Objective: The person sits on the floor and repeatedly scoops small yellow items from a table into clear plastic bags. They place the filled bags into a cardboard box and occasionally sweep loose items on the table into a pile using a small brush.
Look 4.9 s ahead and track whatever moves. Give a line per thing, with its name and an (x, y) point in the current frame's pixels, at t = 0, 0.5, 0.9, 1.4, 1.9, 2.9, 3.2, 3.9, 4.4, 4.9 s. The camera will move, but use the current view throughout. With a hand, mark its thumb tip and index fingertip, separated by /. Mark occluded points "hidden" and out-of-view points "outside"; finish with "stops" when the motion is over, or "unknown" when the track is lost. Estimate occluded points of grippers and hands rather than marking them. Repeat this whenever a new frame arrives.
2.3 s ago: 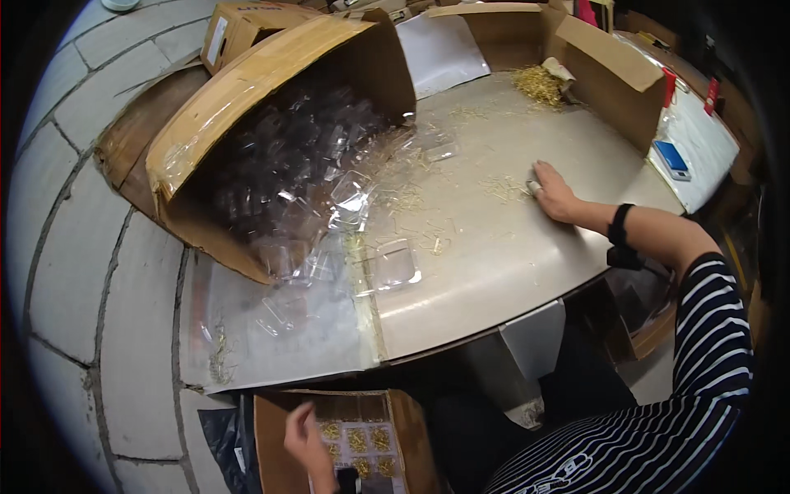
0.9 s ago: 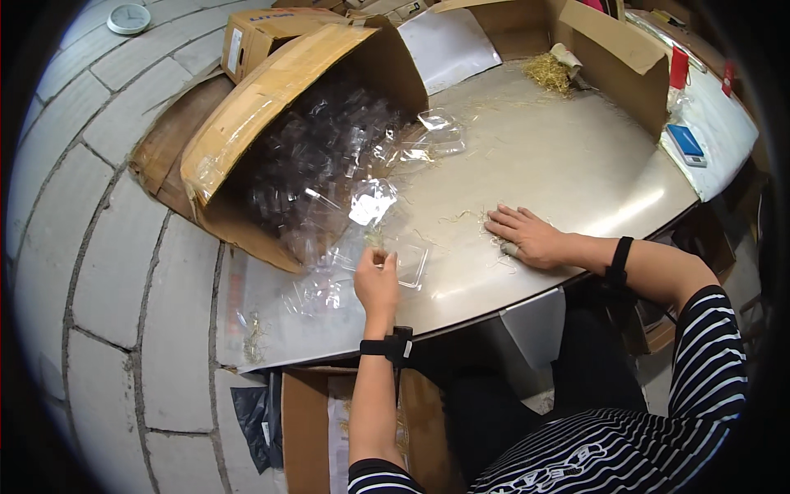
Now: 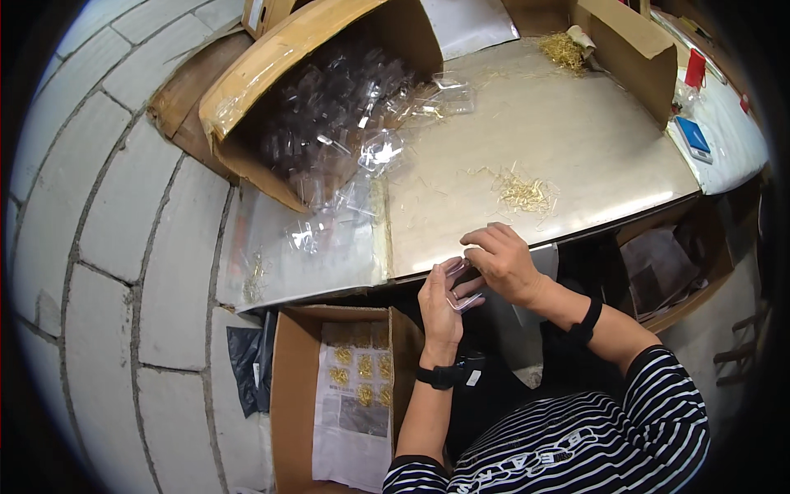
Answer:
small clear plastic box: (464, 285) (454, 284) (427, 293) (495, 347) (530, 340) (527, 348) (504, 362) (508, 338) (525, 339) (533, 336)
left hand: (434, 265)/(459, 258) (418, 263)/(451, 260) (395, 282)/(425, 273) (468, 334)/(490, 334) (512, 310)/(531, 306) (513, 327)/(526, 327) (495, 349)/(500, 348) (507, 326)/(511, 322) (508, 319)/(524, 320) (519, 317)/(535, 317)
right hand: (474, 264)/(473, 256) (459, 284)/(460, 266) (424, 212)/(426, 197) (522, 187)/(508, 168) (509, 250)/(506, 224) (558, 213)/(539, 195) (532, 68)/(542, 57) (525, 202)/(513, 172) (524, 248)/(520, 215) (581, 315)/(566, 298)

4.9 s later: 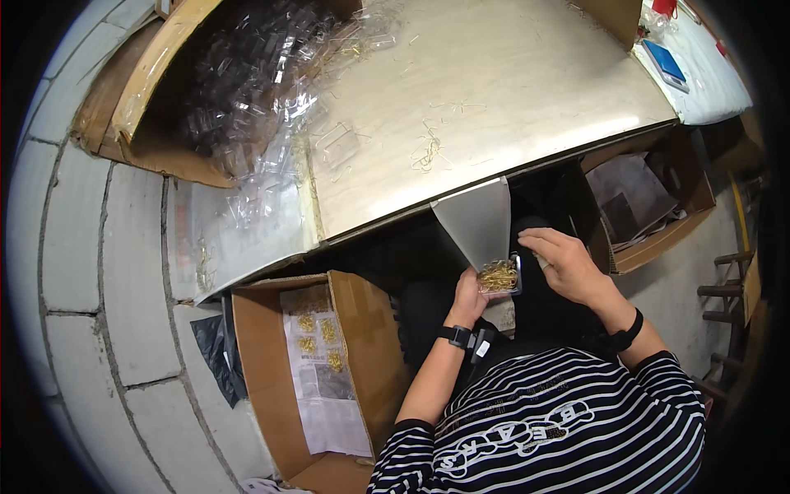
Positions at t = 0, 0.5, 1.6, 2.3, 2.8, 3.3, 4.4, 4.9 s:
small clear plastic box: (499, 277) (466, 298) (465, 295) (459, 293) (447, 293) (454, 286) (452, 285) (306, 367)
left hand: (479, 259)/(497, 257) (444, 277)/(467, 275) (440, 281)/(453, 268) (429, 281)/(449, 268) (413, 291)/(430, 284) (424, 291)/(438, 278) (409, 289)/(431, 277) (281, 377)/(288, 370)
right hand: (545, 258)/(525, 240) (482, 311)/(466, 288) (472, 308)/(451, 273) (485, 307)/(458, 278) (476, 317)/(456, 266) (487, 275)/(471, 260) (491, 264)/(490, 271) (503, 249)/(500, 253)

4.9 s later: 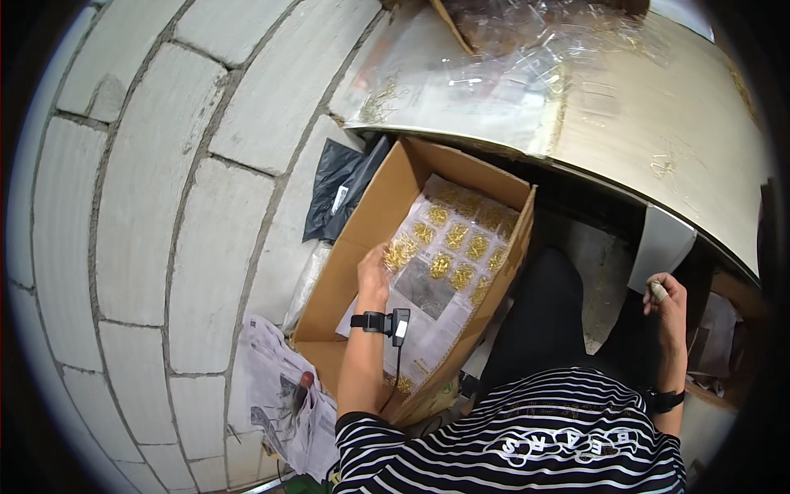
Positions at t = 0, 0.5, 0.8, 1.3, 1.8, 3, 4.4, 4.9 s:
left hand: (379, 246)/(389, 244) (413, 274)/(412, 271) (407, 279)/(398, 274) (370, 267)/(373, 273) (403, 171)/(404, 167) (635, 160)/(634, 136) (635, 152)/(634, 135) (629, 153)/(629, 137)
right hand: (653, 283)/(648, 284) (637, 281)/(631, 280) (661, 253)/(654, 248) unknown

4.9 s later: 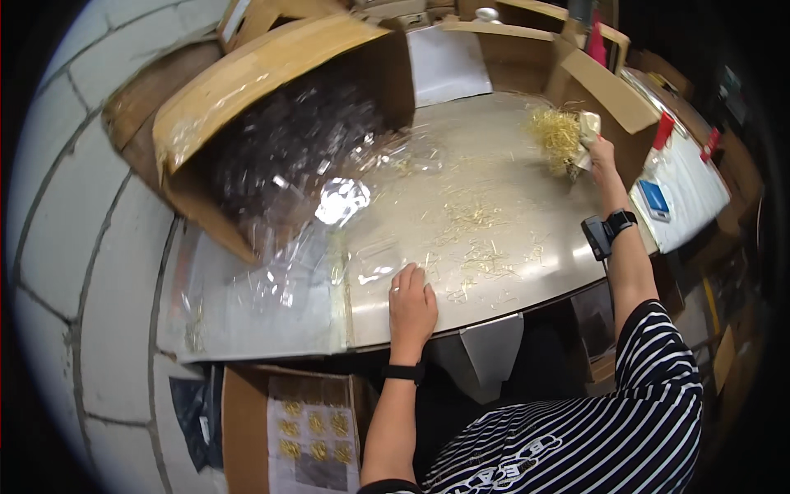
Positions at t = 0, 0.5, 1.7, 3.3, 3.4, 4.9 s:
cloth-wrapped magnet with clump of gold pins: (571, 138) (561, 135) (536, 126) (436, 119) (437, 120) (527, 110)
left hand: (421, 289)/(415, 273) (412, 293)/(406, 276) (403, 292)/(401, 276) (418, 288)/(415, 275) (418, 289)/(414, 275) (387, 294)/(387, 289)
right hand: (572, 132)/(573, 125) (575, 138)/(576, 138) (547, 128)/(547, 126) (441, 113)/(441, 107) (443, 110)/(443, 105) (574, 248)/(583, 227)

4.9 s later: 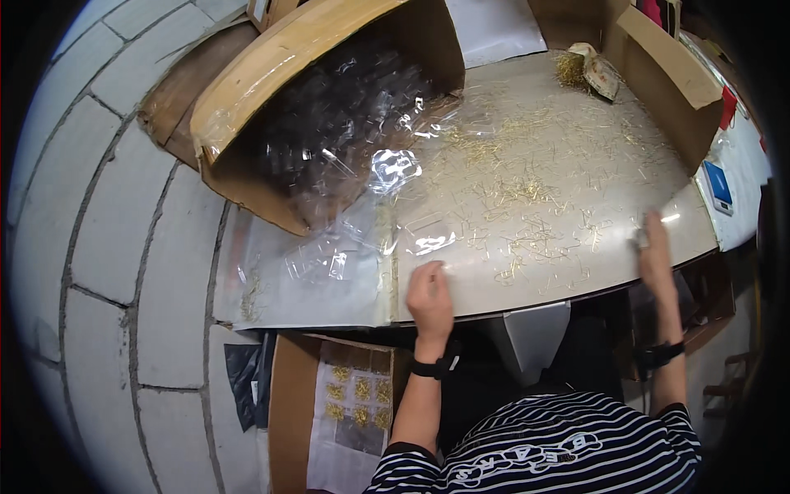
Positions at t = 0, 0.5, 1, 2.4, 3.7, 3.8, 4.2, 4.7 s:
small clear plastic box: (430, 237) (427, 250) (502, 362) (529, 376) (518, 372) (523, 372) (532, 373) (522, 391)
left hand: (442, 269)/(443, 264) (414, 246)/(407, 256) (481, 341)/(495, 327) (512, 355)/(526, 354) (508, 357)/(519, 354) (508, 354)/(522, 353) (520, 351)/(534, 349) (513, 374)/(525, 374)
right hand: (643, 235)/(654, 211) (537, 242)/(542, 210) (515, 341)/(515, 336) (580, 359)/(573, 339) (520, 257)/(515, 230) (508, 261)/(500, 234) (548, 345)/(536, 320) (557, 382)/(549, 369)

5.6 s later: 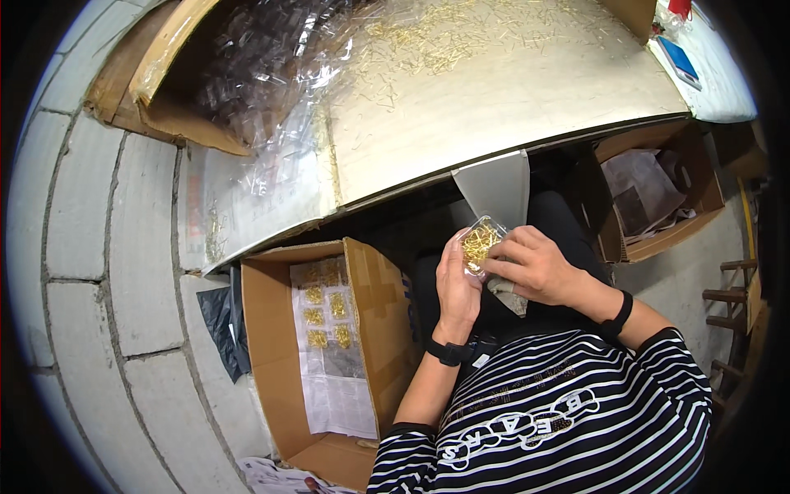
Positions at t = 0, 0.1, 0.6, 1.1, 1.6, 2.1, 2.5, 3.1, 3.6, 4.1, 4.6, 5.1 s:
small clear plastic box: (483, 245) (484, 246) (479, 251) (477, 247) (477, 251) (469, 254) (465, 266) (477, 271) (506, 256) (503, 268) (478, 269) (476, 262)
left hand: (454, 243)/(470, 229) (456, 244)/(471, 230) (456, 248)/(470, 235) (477, 257)/(470, 235) (479, 255)/(470, 232) (480, 261)/(465, 236) (444, 258)/(457, 247) (459, 259)/(471, 257) (480, 234)/(497, 233) (481, 248)/(503, 252) (457, 255)/(474, 248) (440, 255)/(463, 244)
right hand: (502, 282)/(491, 264) (497, 281)/(488, 268) (506, 275)/(496, 264) (508, 277)/(495, 268) (507, 252)/(494, 241) (505, 269)/(481, 238) (465, 187)/(446, 161) (459, 137)/(442, 122) (464, 165)/(448, 141) (557, 245)/(542, 227) (505, 284)/(481, 254) (499, 239)/(495, 242)

